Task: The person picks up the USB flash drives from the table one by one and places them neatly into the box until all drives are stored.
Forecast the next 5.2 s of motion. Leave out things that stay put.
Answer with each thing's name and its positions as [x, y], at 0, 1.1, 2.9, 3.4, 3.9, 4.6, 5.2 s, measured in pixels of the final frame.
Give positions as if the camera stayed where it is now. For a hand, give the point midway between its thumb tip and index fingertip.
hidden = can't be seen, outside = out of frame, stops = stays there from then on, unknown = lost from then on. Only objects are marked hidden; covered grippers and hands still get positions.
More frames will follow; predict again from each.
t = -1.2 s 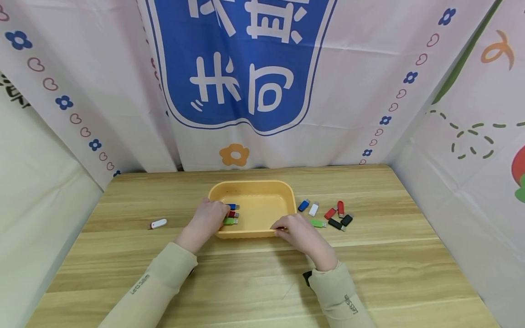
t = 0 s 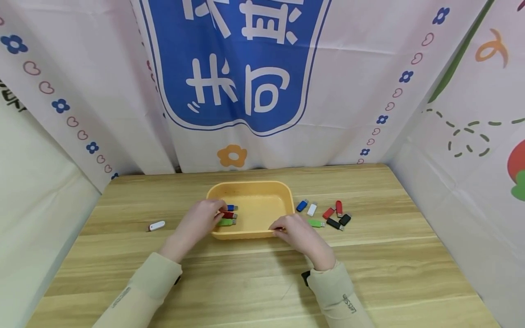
white USB flash drive: [156, 226] [156, 226] [157, 230] [163, 223] [180, 215] [195, 213] [209, 214]
left hand: [218, 213] [150, 212] [148, 228] [153, 223] [168, 215] [184, 213] [197, 215]

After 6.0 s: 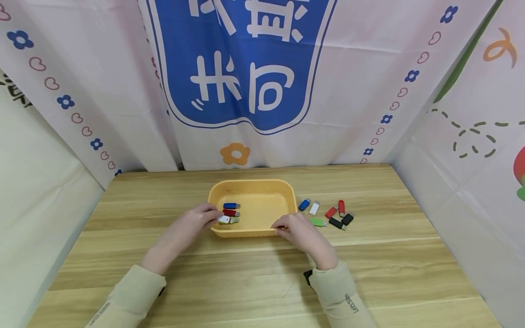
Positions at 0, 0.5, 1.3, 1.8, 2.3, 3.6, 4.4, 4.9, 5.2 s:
left hand: [213, 219] [215, 224] [218, 227] [216, 225] [216, 223] [220, 206] [205, 201] stops
right hand: [266, 230] [266, 230] [266, 231] [266, 230] [266, 230] [266, 230] [266, 230] [266, 229] [279, 216]

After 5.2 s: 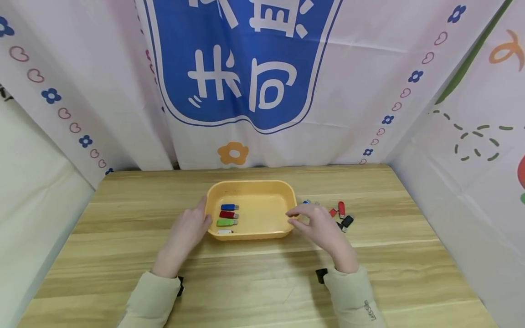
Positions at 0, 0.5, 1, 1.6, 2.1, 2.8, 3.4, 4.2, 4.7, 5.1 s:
green USB flash drive: [319, 225] [319, 225] [318, 224] [317, 224] [316, 225] [315, 224] [315, 212] [293, 200] [279, 200] [268, 201]
right hand: [280, 219] [308, 210] [310, 222] [311, 224] [308, 226] [306, 224] [307, 213] [285, 203] [270, 203] [260, 202]

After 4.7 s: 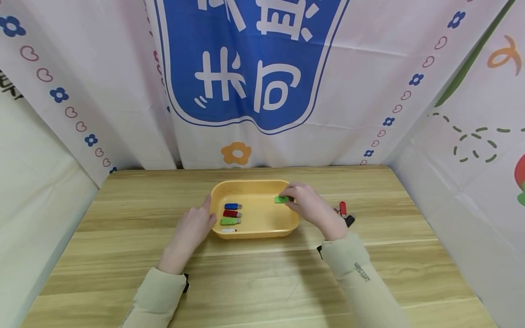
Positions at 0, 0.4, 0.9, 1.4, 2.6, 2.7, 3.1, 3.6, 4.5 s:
green USB flash drive: [283, 200] [272, 200] [264, 200] [257, 203] stops
right hand: [274, 202] [264, 202] [256, 201] [248, 205] [248, 205] [248, 204] [247, 200] [253, 191] [297, 183]

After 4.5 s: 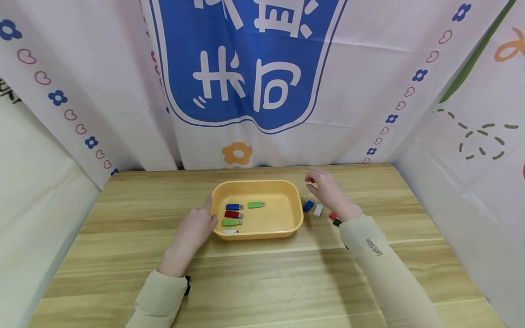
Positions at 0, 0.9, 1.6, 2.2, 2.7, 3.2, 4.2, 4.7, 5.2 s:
blue USB flash drive: [309, 205] [308, 205] [309, 204] [308, 200] [308, 190] [308, 179] [286, 182] [278, 186] [270, 195]
right hand: [299, 183] [304, 202] [300, 204] [300, 201] [301, 192] [302, 181] [280, 184] [272, 187] [264, 196]

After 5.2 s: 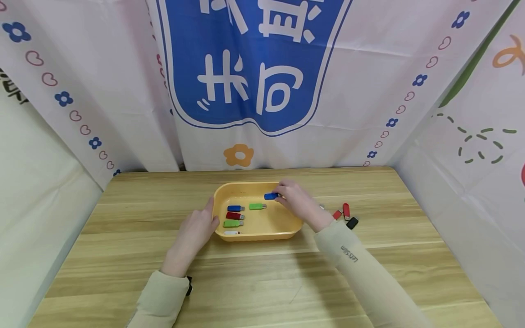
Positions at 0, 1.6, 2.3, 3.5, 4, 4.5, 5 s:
blue USB flash drive: [272, 196] [258, 214] stops
right hand: [266, 197] [252, 213] [251, 214] [252, 214] [250, 210] [258, 203] [273, 196]

